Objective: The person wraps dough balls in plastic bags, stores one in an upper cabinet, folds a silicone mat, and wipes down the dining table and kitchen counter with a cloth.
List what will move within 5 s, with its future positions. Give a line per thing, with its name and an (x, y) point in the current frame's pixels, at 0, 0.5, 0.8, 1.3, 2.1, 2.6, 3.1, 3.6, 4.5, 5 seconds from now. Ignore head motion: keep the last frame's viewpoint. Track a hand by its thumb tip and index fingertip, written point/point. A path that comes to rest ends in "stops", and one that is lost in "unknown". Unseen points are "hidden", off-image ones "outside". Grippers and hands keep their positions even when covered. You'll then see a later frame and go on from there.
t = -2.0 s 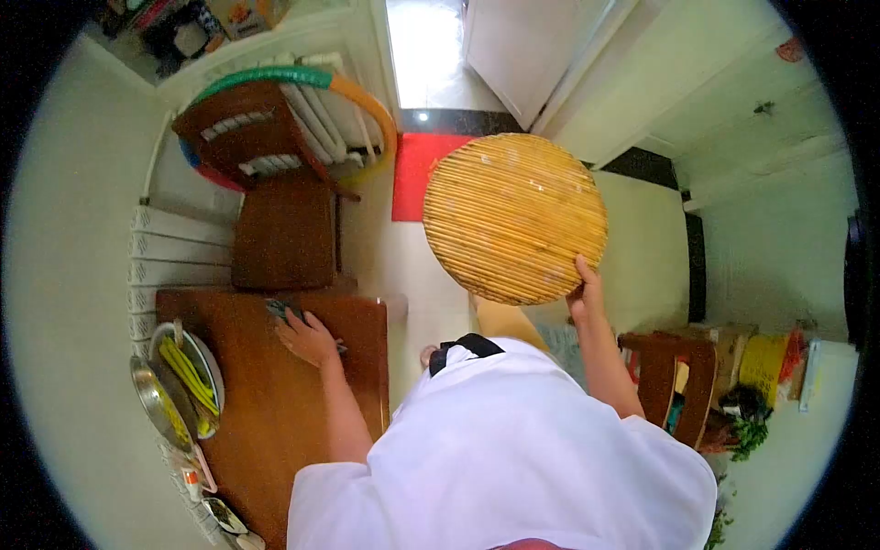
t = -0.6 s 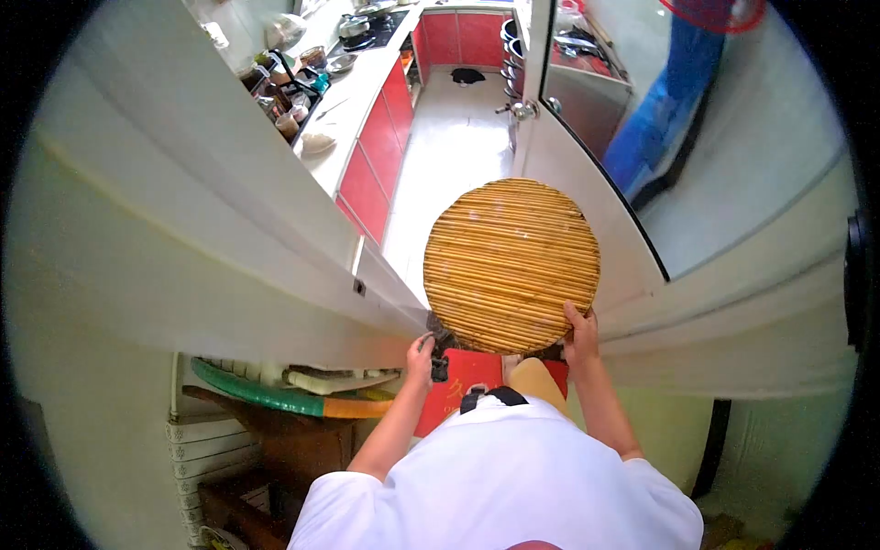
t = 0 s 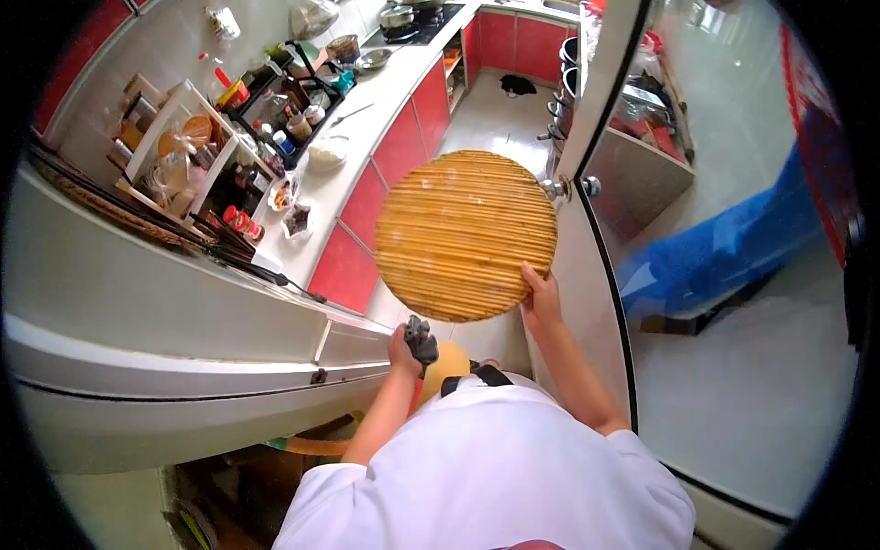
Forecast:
round bamboo tray: (465, 235) (430, 150) (426, 107) (421, 71) (398, 68) stops
grey-green cloth: (421, 340) (408, 253) (406, 184) (388, 114) (372, 72) (382, 53) (378, 56) (386, 65) stops
glass saucepan lid with black knob: (397, 14) (397, 14) (397, 14) (397, 14) (397, 14) (397, 14) (397, 14) (397, 14) (397, 14) outside
left hand: (401, 325)/(411, 322) (389, 241)/(399, 237) (391, 173)/(399, 171) (374, 109)/(377, 109) (361, 69)/(363, 69) (379, 48)/(379, 51) (390, 62)/(383, 57) (368, 61)/(369, 67) (395, 57)/(383, 57) (393, 59)/(382, 61)
right hand: (524, 265)/(525, 256) (476, 156)/(475, 156) (456, 113)/(459, 113) (449, 73)/(450, 75) (422, 74)/(421, 85) (432, 73)/(435, 84) (476, 50)/(477, 57) (462, 41)/(464, 47) outside outside

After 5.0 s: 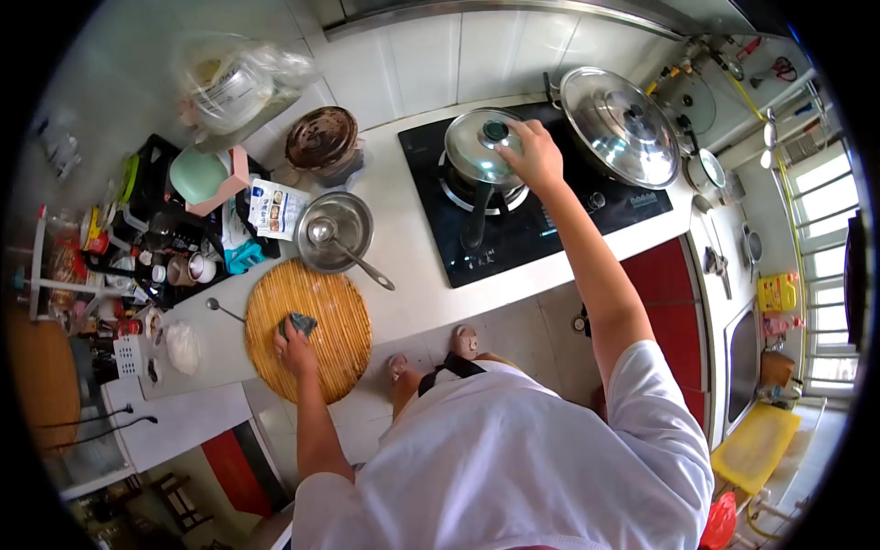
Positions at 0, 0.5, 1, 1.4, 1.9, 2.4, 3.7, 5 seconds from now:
grey-green cloth: (298, 326) (300, 326) (299, 325) (297, 325) (295, 324) (297, 324) (605, 321) (738, 325)
glass saucepan lid with black knob: (487, 143) (493, 140) (489, 139) (377, 138) (321, 134) (319, 133) (460, 143) hidden
left hand: (300, 331)/(286, 319) (300, 332)/(285, 319) (300, 334)/(284, 320) (299, 333)/(282, 319) (297, 333)/(281, 321) (298, 333)/(282, 321) (604, 302)/(598, 304) (731, 321)/(737, 321)
right hand: (500, 147)/(509, 124) (487, 133)/(498, 114) (473, 128)/(486, 110) (346, 132)/(358, 109) (296, 133)/(304, 114) (296, 134)/(305, 110) (670, 336)/(671, 323) (733, 333)/(733, 329)

